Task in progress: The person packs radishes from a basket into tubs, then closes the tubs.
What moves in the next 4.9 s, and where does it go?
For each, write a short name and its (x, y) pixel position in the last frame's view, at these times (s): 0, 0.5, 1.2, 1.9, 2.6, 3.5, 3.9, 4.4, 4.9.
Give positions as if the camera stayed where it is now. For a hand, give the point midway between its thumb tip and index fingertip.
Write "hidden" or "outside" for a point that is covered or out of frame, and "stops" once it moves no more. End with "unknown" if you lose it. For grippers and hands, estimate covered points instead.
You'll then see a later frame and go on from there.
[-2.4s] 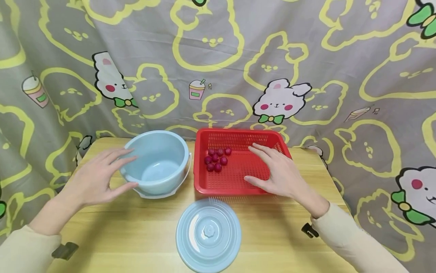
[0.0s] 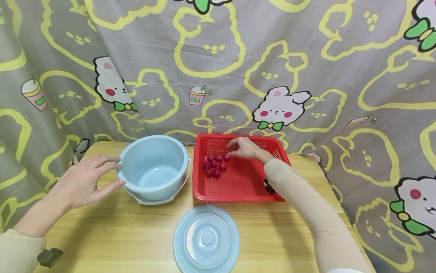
small red radish: (227, 157) (227, 157) (226, 158) (227, 158) (231, 149) (223, 139) (210, 140) (191, 143) (174, 151)
right hand: (228, 152) (228, 155) (227, 158) (227, 159) (231, 150) (223, 140) (210, 140) (192, 145) (175, 150)

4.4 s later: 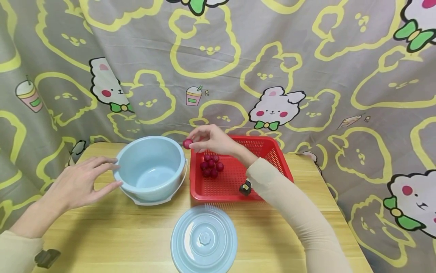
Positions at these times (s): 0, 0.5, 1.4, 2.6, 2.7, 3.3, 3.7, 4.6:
small red radish: (188, 143) (171, 151) (158, 156) (143, 176) stops
right hand: (189, 145) (172, 150) (157, 156) (172, 146) (176, 144) (201, 144) (211, 145) (218, 157)

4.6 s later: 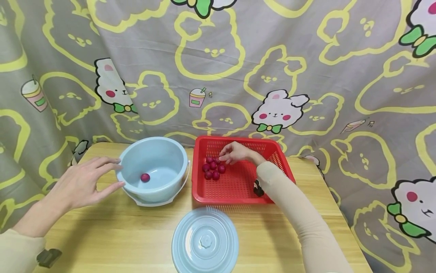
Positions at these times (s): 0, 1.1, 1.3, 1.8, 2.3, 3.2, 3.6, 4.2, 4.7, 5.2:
small red radish: (221, 168) (222, 168) (222, 168) (223, 168) (225, 167) (225, 157) (222, 154) (214, 148) (202, 147) (184, 149)
right hand: (220, 159) (221, 167) (221, 168) (221, 169) (223, 167) (223, 156) (220, 151) (212, 147) (199, 146) (182, 148)

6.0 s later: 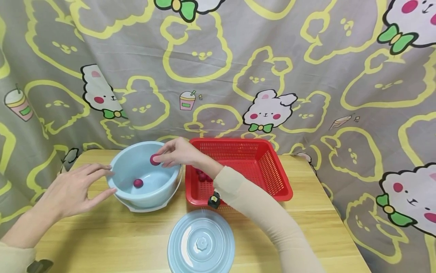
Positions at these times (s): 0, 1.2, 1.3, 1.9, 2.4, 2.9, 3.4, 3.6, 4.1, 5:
right hand: (154, 159) (149, 161) (148, 161) (158, 158) (180, 149) (197, 143) (208, 144) (210, 147) (213, 151) (211, 159)

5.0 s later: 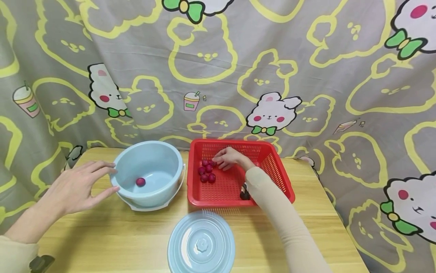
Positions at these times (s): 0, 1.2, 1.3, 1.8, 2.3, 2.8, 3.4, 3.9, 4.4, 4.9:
small red radish: (213, 163) (214, 165) (214, 165) (216, 164) (216, 159) (214, 154) (208, 149) (201, 144) (184, 143) (167, 151)
right hand: (213, 160) (213, 166) (214, 166) (214, 163) (214, 160) (212, 155) (206, 151) (198, 146) (184, 144) (167, 151)

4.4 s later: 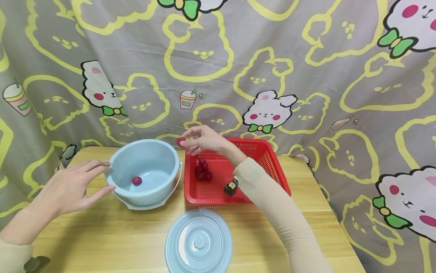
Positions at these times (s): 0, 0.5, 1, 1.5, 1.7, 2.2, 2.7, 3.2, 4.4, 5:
small red radish: (181, 141) (164, 149) (155, 155) (152, 157) (150, 159) (151, 189) hidden hidden hidden hidden
right hand: (180, 143) (164, 150) (154, 156) (151, 159) (149, 160) (150, 160) (151, 160) (163, 159) (197, 155) (207, 155)

